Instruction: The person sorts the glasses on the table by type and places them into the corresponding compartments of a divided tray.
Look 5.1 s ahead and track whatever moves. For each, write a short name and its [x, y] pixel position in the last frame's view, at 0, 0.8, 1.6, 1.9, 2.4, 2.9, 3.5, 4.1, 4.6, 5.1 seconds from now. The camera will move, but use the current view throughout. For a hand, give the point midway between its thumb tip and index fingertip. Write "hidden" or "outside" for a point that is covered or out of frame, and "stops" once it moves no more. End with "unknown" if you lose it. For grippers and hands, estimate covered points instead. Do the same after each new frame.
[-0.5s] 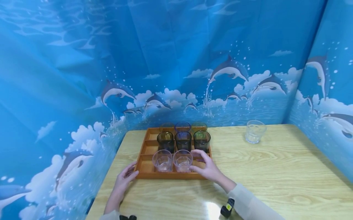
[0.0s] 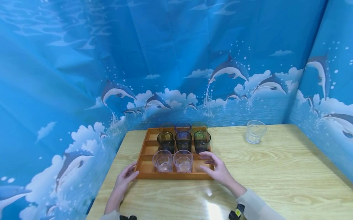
right hand: [200, 160] [220, 159] [237, 152] [243, 148] [254, 144] [263, 137] [263, 129] [259, 126] [257, 126] [257, 130]

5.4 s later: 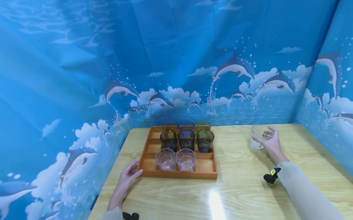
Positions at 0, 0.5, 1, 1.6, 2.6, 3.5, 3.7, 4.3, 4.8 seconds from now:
clear colorless glass: [260, 137] [261, 140] [258, 142] [252, 146] [241, 150] [227, 150] [221, 150] [211, 153] [206, 157]
right hand: [263, 131] [264, 134] [259, 136] [253, 140] [241, 145] [226, 146] [221, 147] [212, 150] [206, 155]

